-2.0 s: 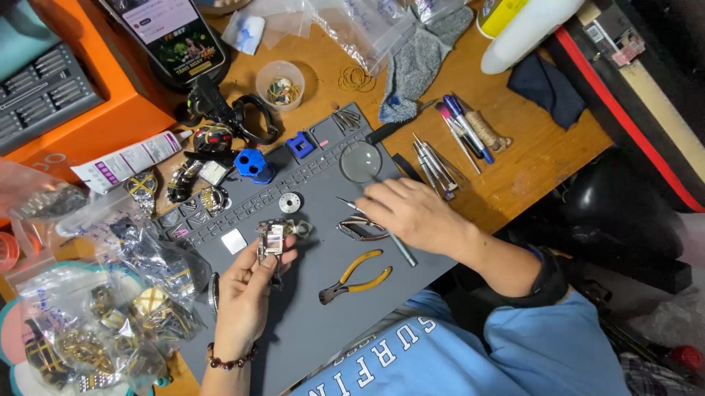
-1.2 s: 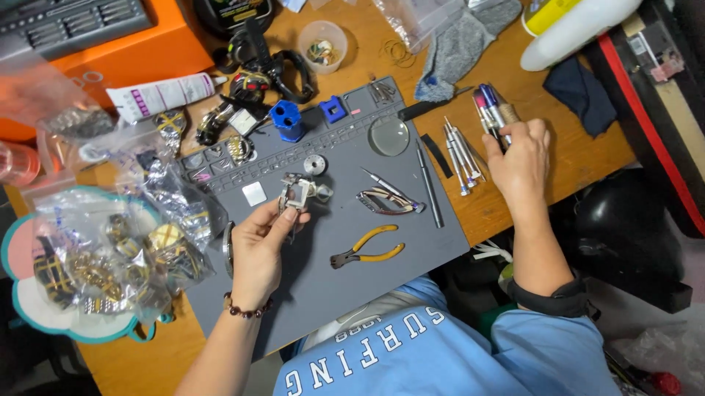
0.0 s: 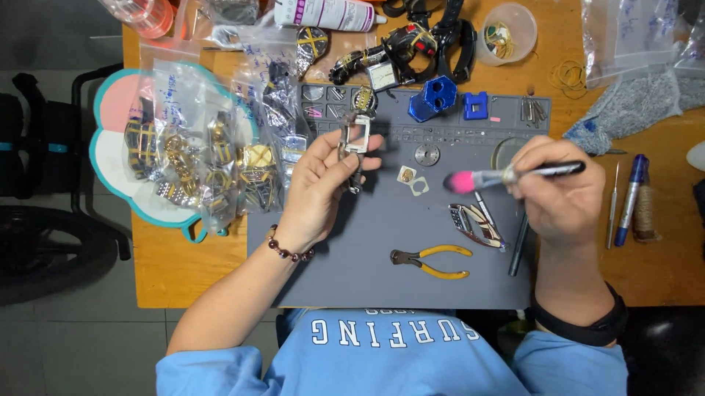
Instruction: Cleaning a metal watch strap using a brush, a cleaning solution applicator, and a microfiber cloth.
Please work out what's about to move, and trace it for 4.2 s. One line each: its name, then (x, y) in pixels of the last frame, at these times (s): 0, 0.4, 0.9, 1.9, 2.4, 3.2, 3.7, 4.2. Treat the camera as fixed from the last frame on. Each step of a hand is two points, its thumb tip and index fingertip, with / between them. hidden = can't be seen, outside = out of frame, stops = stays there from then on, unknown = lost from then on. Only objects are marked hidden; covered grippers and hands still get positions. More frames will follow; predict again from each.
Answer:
silver metal watch with link strap: (356, 139) (376, 153) (387, 164) (390, 166) (385, 163) (404, 186) stops
pink-bristled brush with black handle: (512, 175) (508, 165) (506, 158) (479, 177) (479, 195) (438, 214) (452, 218) (473, 183)
left hand: (357, 159)/(360, 132) (372, 170)/(380, 145) (380, 182)/(391, 160) (384, 185)/(395, 160) (379, 182)/(382, 160) (397, 207)/(411, 176) stops
right hand: (519, 178)/(519, 168) (501, 160)/(503, 160) (499, 152)/(497, 157) (472, 182)/(468, 177) (481, 202)/(470, 195) (432, 213)/(427, 210) (450, 213)/(445, 213) (468, 178)/(469, 178)

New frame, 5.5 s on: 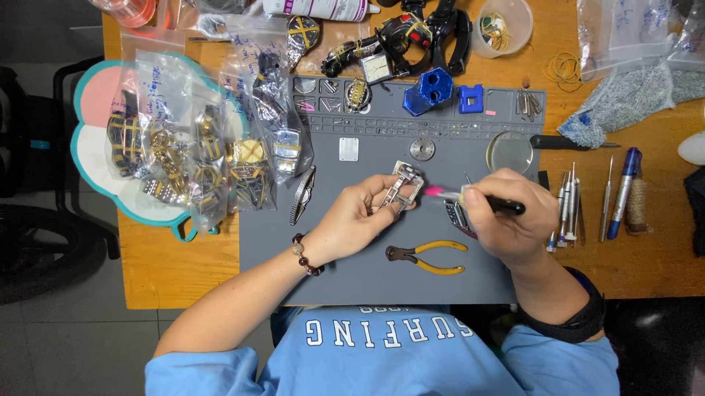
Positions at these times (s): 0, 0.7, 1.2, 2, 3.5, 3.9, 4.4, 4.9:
silver metal watch with link strap: (403, 187) (403, 187) (403, 187) (400, 186) (389, 172) (396, 182) (408, 189) (387, 177)
pink-bristled brush with black handle: (471, 199) (470, 199) (458, 204) (455, 196) (445, 229) (439, 186) stops
dark navy microfiber cloth: (696, 207) (696, 207) (696, 207) (696, 207) (696, 207) (696, 207) outside hidden
left hand: (398, 207)/(408, 179) (393, 207)/(406, 182) (395, 207)/(407, 178) (392, 206)/(405, 177) (387, 191)/(395, 161) (389, 204)/(400, 174) (398, 212)/(412, 183) (384, 201)/(385, 171)
right hand: (468, 183)/(467, 195) (470, 198)/(469, 197) (455, 204)/(454, 200) (449, 191)/(452, 194) (434, 218)/(435, 227) (572, 181)/(584, 164) outside unknown

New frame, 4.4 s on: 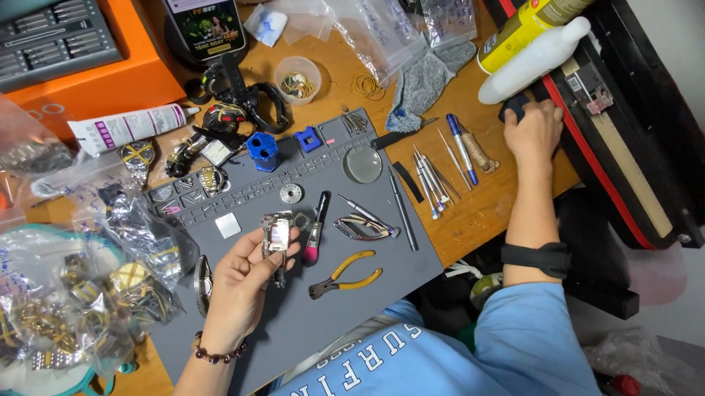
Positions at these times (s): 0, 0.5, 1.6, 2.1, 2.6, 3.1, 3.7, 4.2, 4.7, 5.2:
silver metal watch with link strap: (278, 235) (257, 235) (278, 238) (277, 240) (275, 240) (277, 241) (269, 236) (273, 236) (281, 242) (282, 243)
dark navy microfiber cloth: (518, 108) hidden (317, 228) (323, 232) (322, 229) (320, 237) (321, 233) (324, 237) (320, 237) (321, 241)
left hand: (277, 258)/(280, 229) (264, 255)/(254, 231) (280, 266)/(275, 244) (279, 268)/(275, 247) (278, 270)/(277, 245) (274, 269)/(274, 246) (277, 261)/(274, 235) (281, 266)/(274, 242) (282, 269)/(279, 245) (284, 272)/(280, 249)

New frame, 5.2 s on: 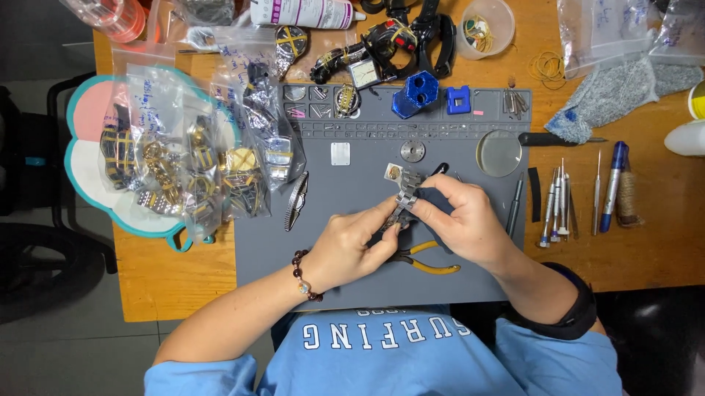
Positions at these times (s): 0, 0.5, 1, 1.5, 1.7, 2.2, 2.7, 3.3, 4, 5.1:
silver metal watch with link strap: (404, 199) (409, 196) (400, 189) (404, 192) (403, 194) (404, 190) (375, 181) (386, 235) (404, 213) (402, 237)
dark navy microfiber cloth: (423, 211) (445, 203) (436, 192) (438, 198) (438, 199) (452, 201) (466, 202) (426, 222) (427, 204) (419, 222)
left hand: (392, 229)/(398, 204) (395, 229)/(403, 202) (393, 222)/(395, 194) (392, 220)/(398, 192) (393, 223)/(396, 194) (391, 219)/(399, 192) (366, 199)/(391, 177) (384, 229)/(406, 217) (404, 237)/(405, 230) (406, 244)/(407, 241)
right hand: (410, 194)/(413, 203) (426, 204)/(420, 201) (412, 187)/(422, 200) (419, 193)/(436, 211) (418, 189)/(424, 199) (414, 199)/(423, 209) (458, 181)/(459, 202) (408, 217)/(399, 195) (415, 184)/(411, 182) (403, 212)/(405, 215)

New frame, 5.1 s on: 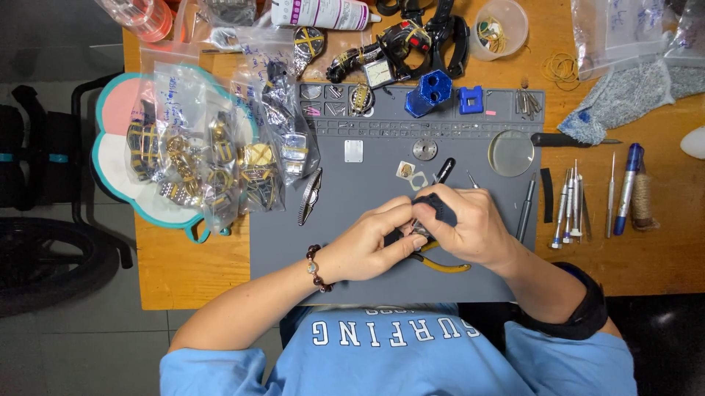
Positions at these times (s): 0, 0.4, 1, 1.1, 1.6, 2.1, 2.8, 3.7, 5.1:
silver metal watch with link strap: (416, 229) (414, 229) (421, 206) (417, 203) (421, 230) (413, 214) (398, 194) (385, 182) (373, 173)
dark navy microfiber cloth: (434, 212) (424, 216) (478, 193) (468, 216) (429, 219) outside (689, 180) (663, 215) (663, 215)
twine-wrapped pointed tool: (642, 198) (642, 198) (642, 198) (642, 198) (642, 198) (642, 198) (642, 198) (508, 207) (484, 194)
left hand: (420, 236)/(421, 233) (417, 236)/(428, 218) (415, 232)/(428, 204) (414, 229)/(425, 197) (420, 242)/(438, 218) (408, 246)/(415, 185) (393, 207)/(400, 176) (387, 190)/(393, 166) (372, 187)/(375, 161)
right hand: (417, 205)/(419, 208) (404, 222)/(411, 199) (497, 169)/(439, 173) (474, 205)/(432, 171) (434, 207)/(424, 196) outside (684, 193)/(688, 179) (506, 203)/(506, 194) (537, 215)/(527, 195)

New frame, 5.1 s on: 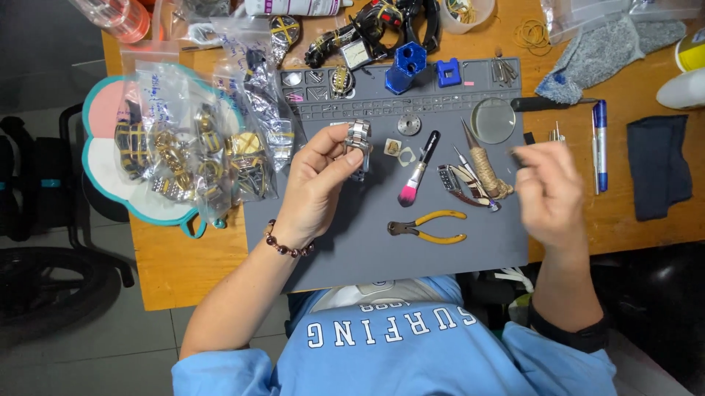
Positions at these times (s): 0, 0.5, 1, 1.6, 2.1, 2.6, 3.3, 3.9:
silver metal watch with link strap: (358, 143) (351, 139) (361, 142) (332, 155) (367, 201) (377, 184) stops
slim dark gray pen-shaped tool: (518, 161) (471, 173) (424, 132) (412, 178) (416, 189) (420, 175) (449, 154) (422, 163)
small round silver metal disc: (409, 124) (409, 124) (405, 128) (378, 181) (380, 178) stops
left hand: (358, 156)/(358, 132) (357, 156)/(350, 114) (364, 163)/(362, 126) (340, 178)/(348, 141) (364, 214)/(377, 194) (368, 195)/(364, 173) (364, 193)/(362, 176) (363, 190)/(365, 173)
right hand: (521, 171)/(509, 154) (447, 179)/(436, 175) (409, 143)/(408, 115) (401, 186)/(398, 161) (394, 208)/(382, 209) (401, 190)/(393, 182) (418, 166)/(396, 160) (380, 173)/(378, 172)

